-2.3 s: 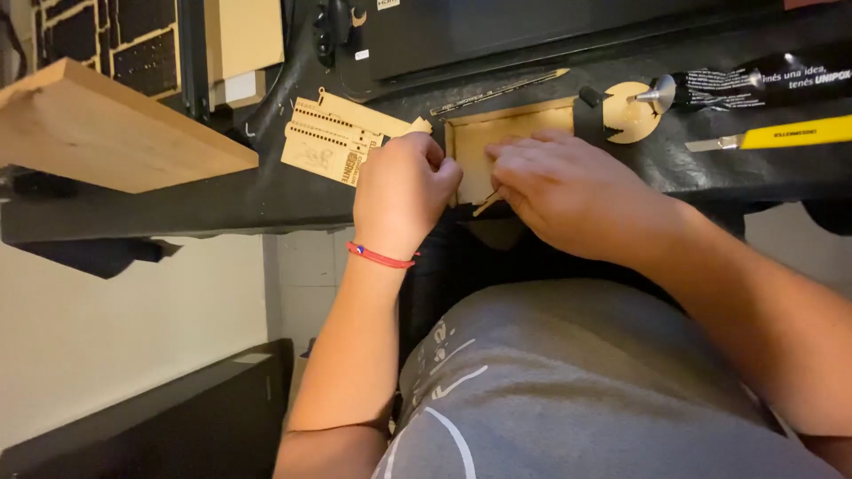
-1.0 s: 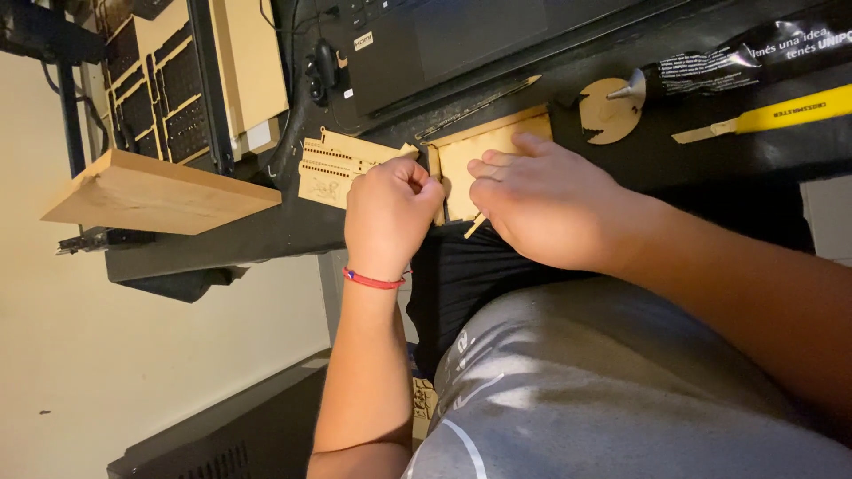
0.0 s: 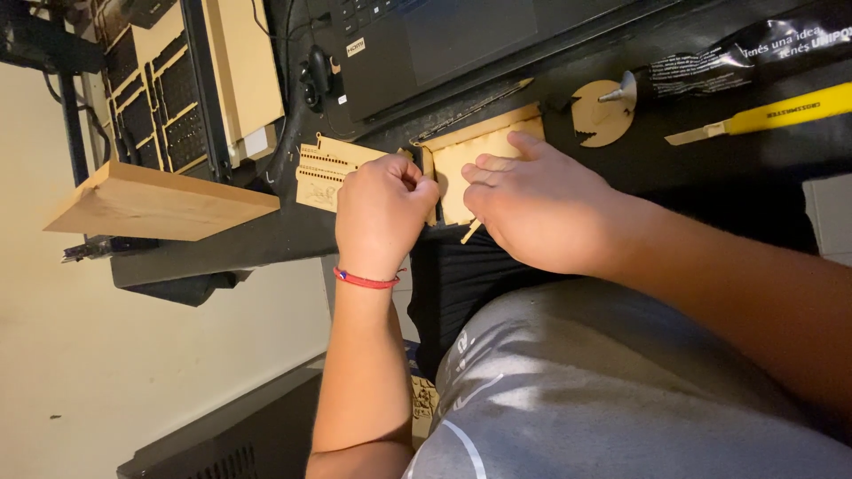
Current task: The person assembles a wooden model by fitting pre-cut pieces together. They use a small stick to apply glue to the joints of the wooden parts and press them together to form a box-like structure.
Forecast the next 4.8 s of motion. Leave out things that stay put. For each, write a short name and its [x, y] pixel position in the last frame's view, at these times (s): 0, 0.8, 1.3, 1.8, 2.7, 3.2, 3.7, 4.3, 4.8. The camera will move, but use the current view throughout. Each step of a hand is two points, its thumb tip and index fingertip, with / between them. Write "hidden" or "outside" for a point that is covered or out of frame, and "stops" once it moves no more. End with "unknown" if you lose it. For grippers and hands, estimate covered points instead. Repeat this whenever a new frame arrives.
small wooden glue stick: [471, 230] [442, 192] [424, 168] [433, 192] [464, 240] [469, 247] [468, 246] [428, 167] [431, 173]
left hand: [421, 186]/[415, 204] [419, 191]/[419, 204] [424, 182]/[416, 207] [423, 186]/[423, 206] [429, 189]/[409, 220] [428, 186]/[426, 225] [423, 186]/[413, 208] [419, 187]/[413, 217] [424, 190]/[433, 192]
right hand: [494, 210]/[497, 220] [460, 175]/[472, 187] [444, 153]/[464, 157] [448, 172]/[463, 179] [483, 222]/[495, 231] [489, 233]/[485, 225] [489, 229]/[482, 224] [455, 148]/[457, 160] [451, 152]/[461, 171]

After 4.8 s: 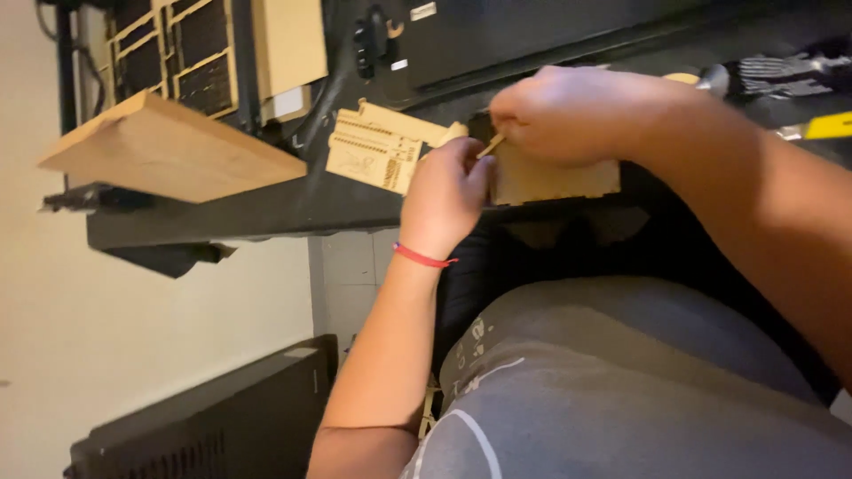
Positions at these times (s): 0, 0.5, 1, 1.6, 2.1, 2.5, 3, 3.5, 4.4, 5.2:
small wooden glue stick: [493, 145] [610, 104] [790, 186] [764, 181] [718, 133] [701, 109] [699, 104] [775, 50] [683, 160] [657, 177]
long wooden side panel with ring and slot: [405, 124] [405, 124] [414, 132] [370, 186] [436, 207] [414, 225] [417, 229] [470, 236] [569, 253] [559, 263]
left hand: [486, 160]/[490, 165] [364, 147]/[374, 126] [386, 139]/[399, 131] [353, 209]/[367, 207] [436, 227]/[440, 220] [415, 237]/[413, 225] [414, 231]/[414, 230] [469, 238]/[469, 232] [556, 244]/[556, 259] [546, 253]/[547, 271]
right hand: [520, 125]/[522, 147] [622, 91]/[633, 114] [805, 189]/[791, 176] [798, 181]/[786, 167] [742, 145]/[741, 147] [716, 121]/[714, 127] [734, 109]/[729, 115] [812, 52]/[820, 65] [705, 182]/[732, 153] [688, 182]/[699, 180]

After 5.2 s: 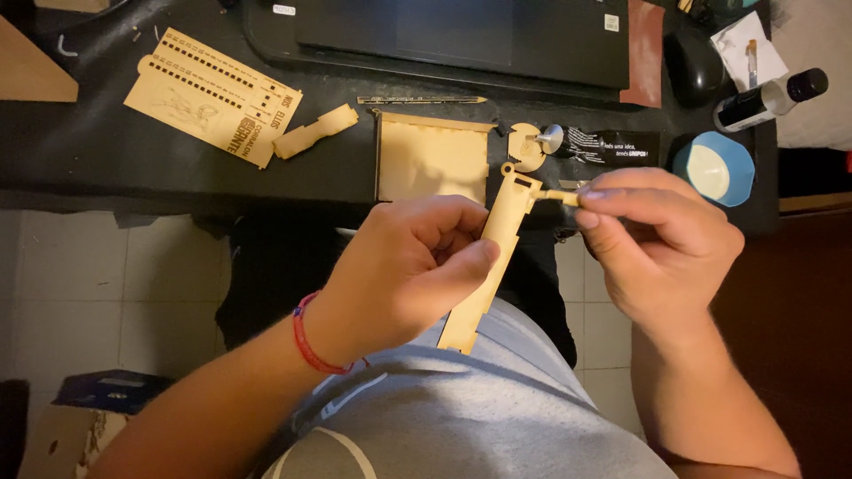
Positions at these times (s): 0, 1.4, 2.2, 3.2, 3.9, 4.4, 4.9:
small wooden glue stick: [560, 197] [578, 211] [577, 220] [551, 164] [561, 151] [658, 152] [583, 254]
long wooden side panel with ring and slot: [489, 262] [499, 267] [501, 269] [442, 246] [441, 248] [468, 235] [511, 199]
left hand: [489, 249]/[482, 268] [497, 255]/[465, 279] [500, 263]/[478, 283] [438, 237]/[428, 260] [435, 239]/[433, 255] [468, 224]/[468, 241] [502, 176]/[467, 218]
right hand: [584, 204]/[590, 204] [593, 215]/[608, 210] [596, 219]/[604, 218] [564, 180]/[563, 179] [576, 159]/[579, 169] [674, 173]/[691, 164] [596, 261]/[615, 258]

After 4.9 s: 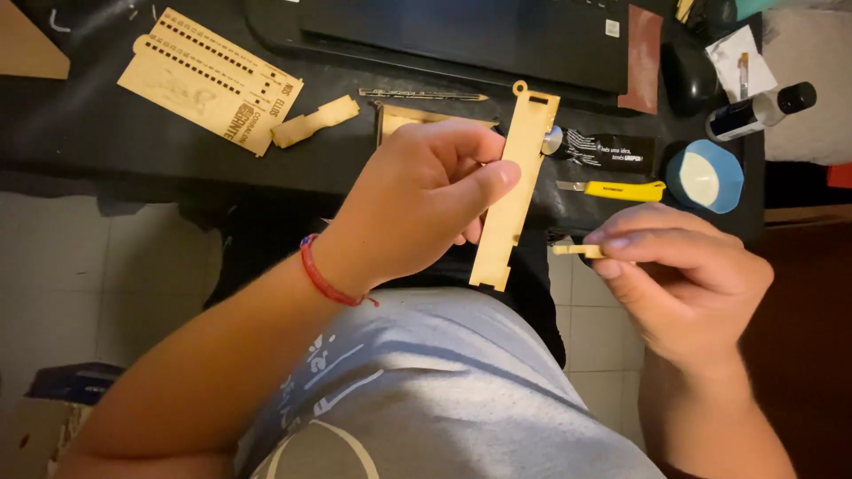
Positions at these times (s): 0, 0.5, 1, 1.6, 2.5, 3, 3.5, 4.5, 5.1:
small wooden glue stick: [580, 250] [570, 208] [580, 220] [558, 240] [546, 155] [540, 156] [634, 132] [641, 216] [553, 255]
long wooden side panel with ring and slot: [514, 190] [531, 211] [529, 216] [532, 218] [469, 212] [460, 210] [476, 214] [529, 208] [535, 207]
left hand: [506, 167]/[469, 209] [526, 194]/[480, 222] [525, 199]/[474, 224] [526, 197]/[475, 229] [462, 192]/[451, 226] [453, 191]/[437, 225] [469, 191]/[459, 227] [527, 179]/[500, 218] [535, 184]/[504, 216]
right hand: [593, 258]/[611, 254] [590, 217]/[597, 213] [605, 225]/[609, 224] [589, 230]/[582, 241] [557, 168]/[553, 159] [557, 167]/[551, 163] [648, 143]/[647, 138] [667, 219]/[682, 220] [583, 258]/[584, 267]

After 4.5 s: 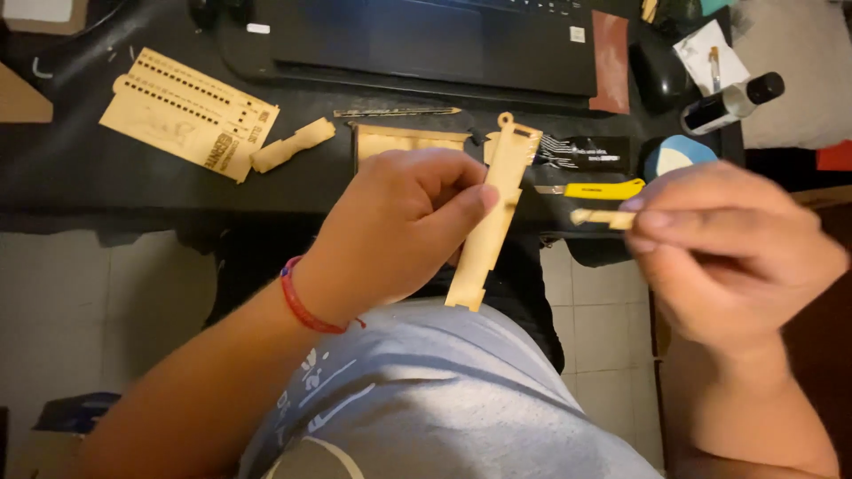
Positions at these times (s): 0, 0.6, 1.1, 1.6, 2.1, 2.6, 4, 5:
small wooden glue stick: [604, 217] [523, 259] [544, 226] [554, 223] [548, 237] [528, 280] [572, 241] [571, 231]
long wooden side panel with ring and slot: [493, 217] [497, 215] [501, 220] [502, 225] [502, 241] [504, 242] [509, 261] [511, 273]
left hand: [488, 189]/[466, 228] [495, 193]/[469, 226] [493, 196]/[464, 234] [497, 199]/[471, 239] [503, 198]/[489, 241] [503, 204]/[491, 242] [505, 230]/[486, 267] [513, 233]/[504, 272]
right hand: [629, 218]/[643, 219] [553, 261]/[554, 270] [572, 224]/[575, 234] [577, 227]/[585, 231] [578, 243]/[593, 232] [540, 291]/[549, 280] [595, 246]/[605, 251] [588, 239]/[598, 247]

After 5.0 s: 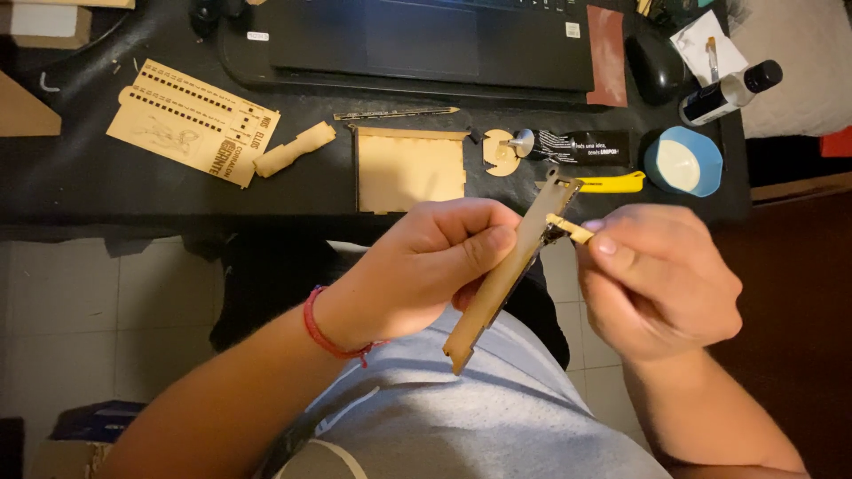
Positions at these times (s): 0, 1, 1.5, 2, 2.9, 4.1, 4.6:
small wooden glue stick: [571, 229] [586, 232] [587, 235] [569, 237] [616, 208] [622, 212] [596, 215]
long wooden side panel with ring and slot: [513, 273] [512, 277] [508, 261] [506, 254] [511, 267] [373, 286] [348, 286]
left hand: [513, 233]/[506, 272] [516, 237]/[510, 274] [505, 237]/[490, 265] [501, 235]/[486, 256] [506, 251]/[494, 264] [363, 264]/[367, 284] [335, 266]/[340, 281]
right hand: [588, 236]/[599, 244] [605, 242]/[609, 254] [607, 241]/[623, 246] [591, 245]/[604, 243] [655, 189]/[658, 195] [633, 215]/[640, 196] [611, 220]/[621, 203]

